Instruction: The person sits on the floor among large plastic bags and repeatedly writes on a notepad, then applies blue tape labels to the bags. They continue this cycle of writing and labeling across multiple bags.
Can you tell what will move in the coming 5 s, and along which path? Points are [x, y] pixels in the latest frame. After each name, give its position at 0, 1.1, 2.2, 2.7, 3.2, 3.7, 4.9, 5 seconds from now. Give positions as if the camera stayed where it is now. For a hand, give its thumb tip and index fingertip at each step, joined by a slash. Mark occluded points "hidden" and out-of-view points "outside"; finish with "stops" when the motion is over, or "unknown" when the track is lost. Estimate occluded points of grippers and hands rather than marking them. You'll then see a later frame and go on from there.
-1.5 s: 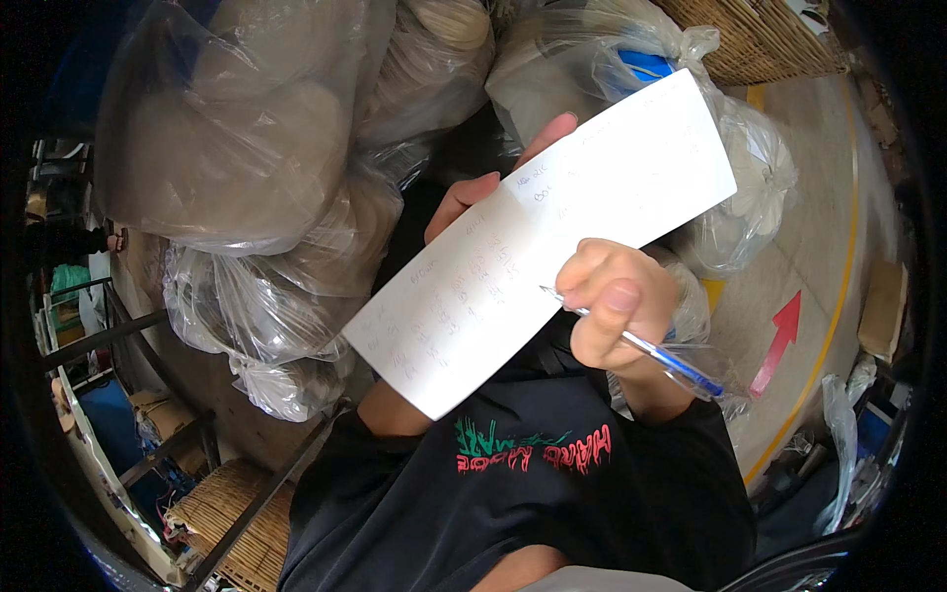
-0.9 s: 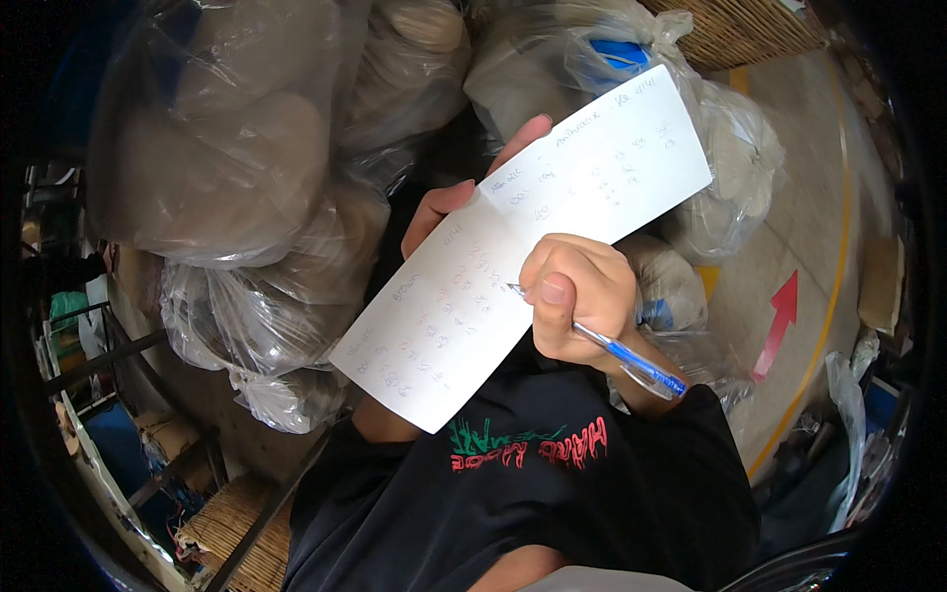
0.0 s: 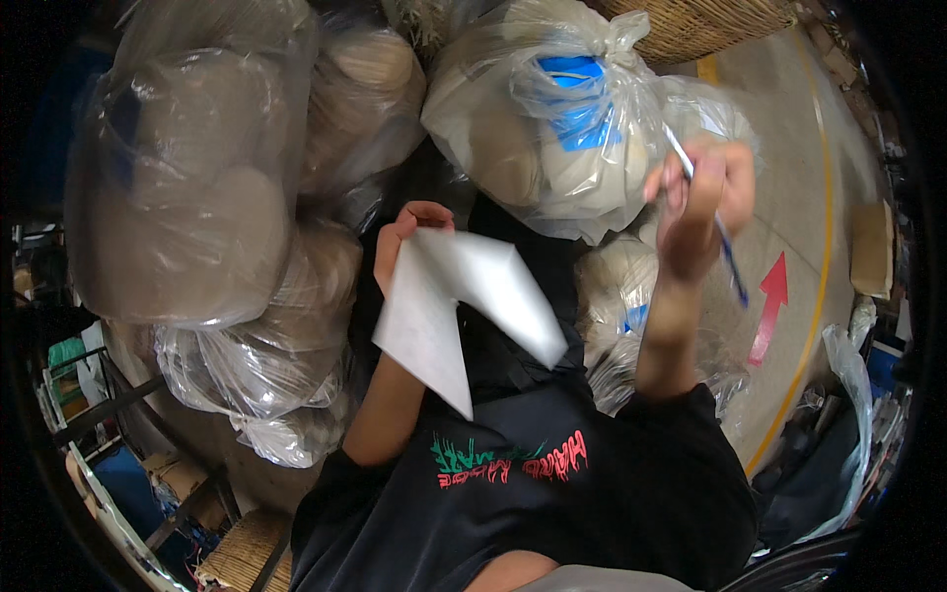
folded white paper with handwritten notes: [459, 296] [561, 232] [556, 227] [525, 178] [518, 180] [527, 175] [549, 266] [548, 267]
blue ballpoint pen: [710, 215] [648, 104] [626, 82] [610, 65] [620, 70] [614, 53] [635, 97] [637, 97]
left hand: [410, 216]/[438, 199] [554, 117]/[535, 67] [545, 125]/[548, 104] [525, 71]/[532, 32] [515, 77]/[528, 35] [525, 67]/[536, 23] [560, 167]/[580, 115] [560, 169]/[580, 117]
right hand: [719, 147]/[685, 155] [586, 55]/[610, 87] [585, 34]/[591, 64] [574, 24]/[591, 47] [576, 24]/[587, 49] [576, 12]/[586, 39] [595, 48]/[592, 79] [594, 49]/[592, 79]

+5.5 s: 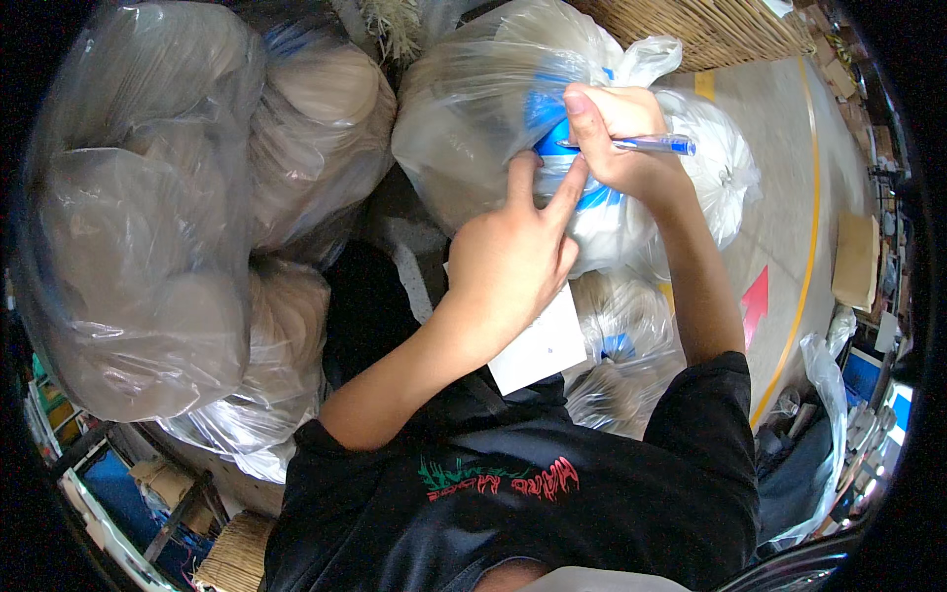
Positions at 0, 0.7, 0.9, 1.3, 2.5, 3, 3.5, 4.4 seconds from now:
folded white paper with handwritten notes: [540, 345] [541, 343] [541, 343] [545, 343] [512, 372] [383, 413] [432, 419] outside
blue ballpoint pen: [630, 144] [624, 145] [624, 144] [626, 143] [777, 147] [589, 75] [604, 90] [526, 389]
knotted clear bag of pale insoles with blue label: [521, 126] [521, 126] [521, 126] [521, 126] [521, 126] [536, 152] [534, 143] [502, 380]
left hand: [558, 237]/[572, 172] [559, 237]/[574, 168] [560, 237]/[576, 166] [562, 236]/[578, 164] [525, 272]/[557, 200] [324, 355]/[330, 337] [404, 350]/[407, 358] [471, 575]/[474, 565]
right hand: [558, 103]/[573, 126] [554, 103]/[570, 123] [557, 101]/[571, 123] [561, 97]/[576, 116] [735, 59]/[698, 57] [578, 99]/[607, 65] [596, 110]/[607, 81] [529, 411]/[553, 389]

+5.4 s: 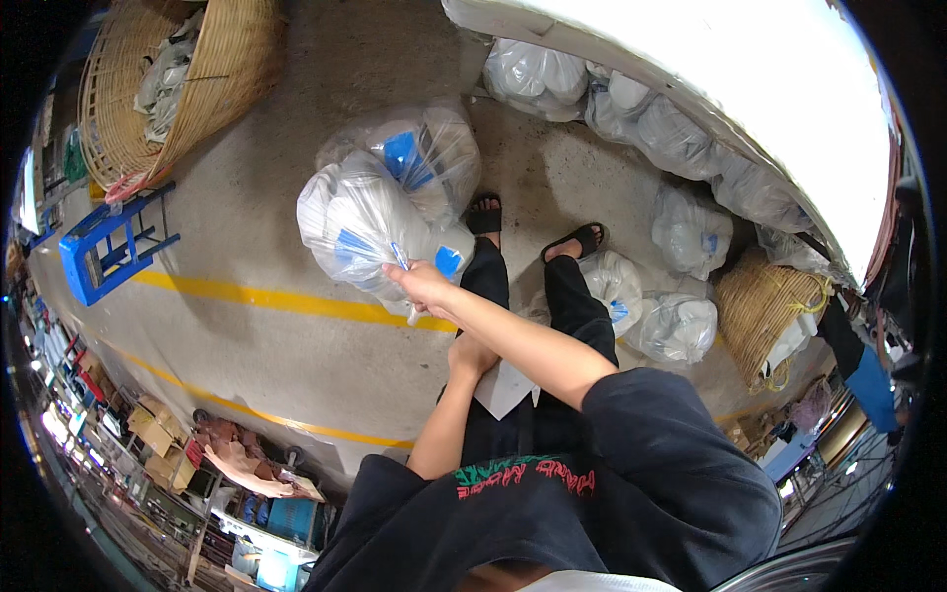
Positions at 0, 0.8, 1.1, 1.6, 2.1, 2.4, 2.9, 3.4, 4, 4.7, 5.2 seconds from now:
folded white paper with handwritten notes: [505, 389] [530, 408] [517, 413] [513, 376] [499, 364] [571, 306] [657, 227] [648, 223] hidden hidden [695, 228]
blue ballpoint pen: [401, 259] [274, 322] [317, 257] [570, 277] [600, 383] [595, 378] [668, 314] [695, 351] [699, 353] [701, 357] [690, 317]
knotted clear bag of pale insoles with blue label: [363, 225] [331, 256] [322, 242] [309, 251] [309, 251] [309, 251] hidden hidden hidden hidden hidden
left hand: [501, 340]/[492, 321] [519, 346]/[508, 339] [508, 336]/[506, 340] [510, 326]/[496, 331] [521, 318]/[506, 321] [573, 389]/[558, 393] [688, 216]/[689, 210] [674, 226]/[692, 220] [671, 218]/[687, 210] [675, 220]/[692, 214] [728, 226]/[724, 220]
right hand: [375, 274]/[389, 293] [271, 334]/[288, 342] [311, 271]/[321, 280] [561, 290]/[579, 306] [601, 394]/[600, 395] [599, 387]/[591, 392] [668, 310]/[667, 312] [691, 349]/[692, 353] [696, 351]/[699, 352] [701, 354]/[700, 357] [692, 307]/[690, 302]

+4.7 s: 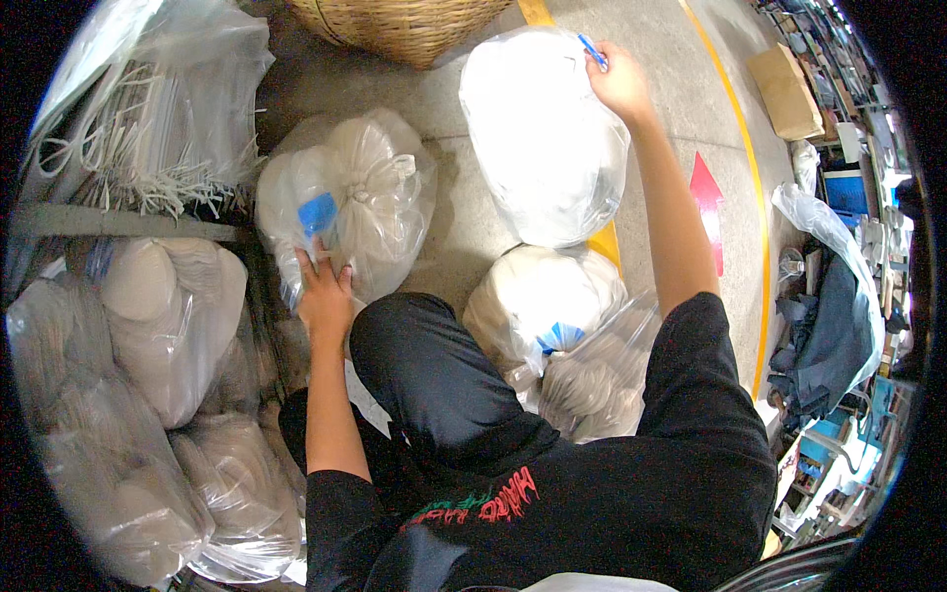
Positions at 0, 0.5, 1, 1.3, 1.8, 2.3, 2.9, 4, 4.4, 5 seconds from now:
folded white paper with handwritten notes: hidden [311, 324] [356, 409] [376, 423] [393, 439] [398, 448] [391, 449] [387, 451] [384, 452] [381, 438]
blue ballpoint pen: [593, 52] [513, 233] [437, 347] [448, 367] [462, 390] [514, 496] [496, 476] [467, 480] [470, 476] [476, 437]
left hand: [345, 268]/[316, 240] [244, 265]/[250, 256] [255, 403]/[287, 382] [295, 424]/[322, 402] [342, 446]/[337, 420] [364, 450]/[342, 431] [363, 450]/[343, 430] [363, 452]/[338, 430] [362, 451]/[339, 431] [352, 442]/[331, 423]
right hand: [586, 57]/[593, 52] [483, 250]/[472, 242] [403, 371]/[406, 371] [416, 389]/[419, 390] [431, 406]/[434, 404] [551, 486]/[435, 455] [461, 449]/[454, 449] [419, 451]/[427, 452] [412, 442]/[422, 446] [427, 399]/[427, 424]

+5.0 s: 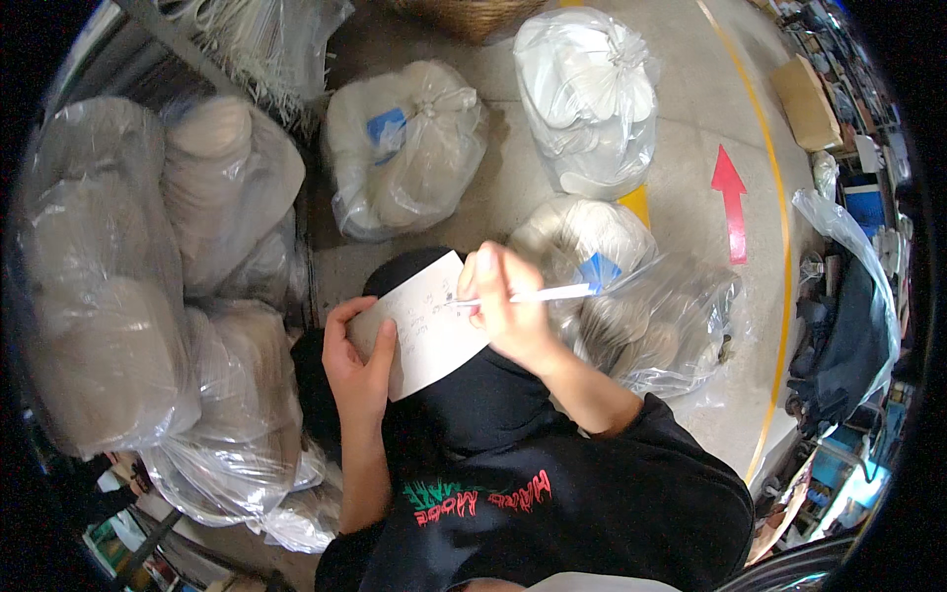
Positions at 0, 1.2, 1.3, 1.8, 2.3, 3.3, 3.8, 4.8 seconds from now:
folded white paper with handwritten notes: [422, 323] [369, 331] [364, 333] [365, 339] [366, 348] [435, 341] [429, 331] [390, 242]
blue ballpoint pen: [533, 296] [511, 289] [507, 279] [527, 299] [521, 302] [400, 147] [388, 173] [401, 184]
left hand: [390, 322]/[369, 302] [304, 295]/[327, 322] [297, 300]/[322, 324] [291, 317]/[316, 335] [293, 322]/[317, 343] [358, 290]/[366, 290] [370, 252]/[363, 262] [382, 167]/[378, 134]
right hand: [488, 243]/[481, 285] [444, 242]/[463, 254] [449, 238]/[466, 253] [480, 249]/[480, 281] [475, 252]/[476, 282] [426, 149]/[404, 130] [418, 169]/[377, 140] [420, 187]/[384, 156]

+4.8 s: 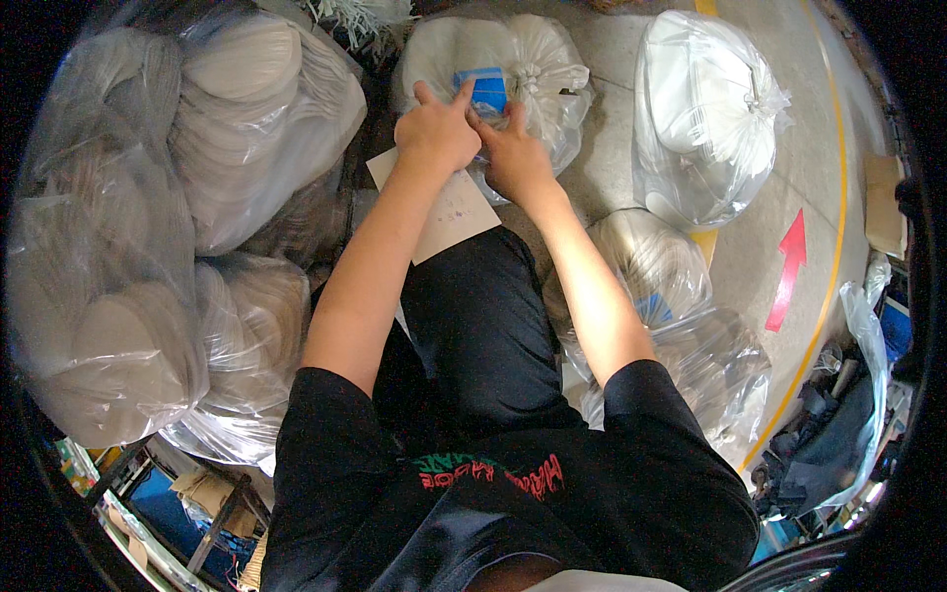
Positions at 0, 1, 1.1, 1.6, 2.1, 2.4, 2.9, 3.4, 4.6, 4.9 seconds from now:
folded white paper with handwritten notes: [448, 212] [456, 192] [455, 192] [422, 192] [408, 245] [450, 290] [466, 303] [496, 352] [442, 474] [361, 438]
blue ballpoint pen: [476, 148] hidden hidden [464, 145] [491, 135] [559, 184] [550, 254] [593, 302] [573, 412] [567, 380]
left hand: [460, 125]/[465, 83] [469, 94]/[474, 61] [470, 91]/[474, 58] [454, 102]/[466, 80] [348, 132]/[369, 120] [357, 199]/[372, 185] [397, 272]/[406, 257] [435, 326]/[435, 306] [351, 452]/[362, 439] [281, 420]/[319, 414]
right hand: [497, 157]/[465, 111] [491, 154]/[473, 90] [490, 149]/[473, 86] [497, 156]/[461, 102] [507, 155]/[477, 125] [513, 199]/[491, 181] [510, 272]/[501, 260] [548, 320]/[536, 297] [510, 414]/[499, 394] [510, 384]/[501, 368]

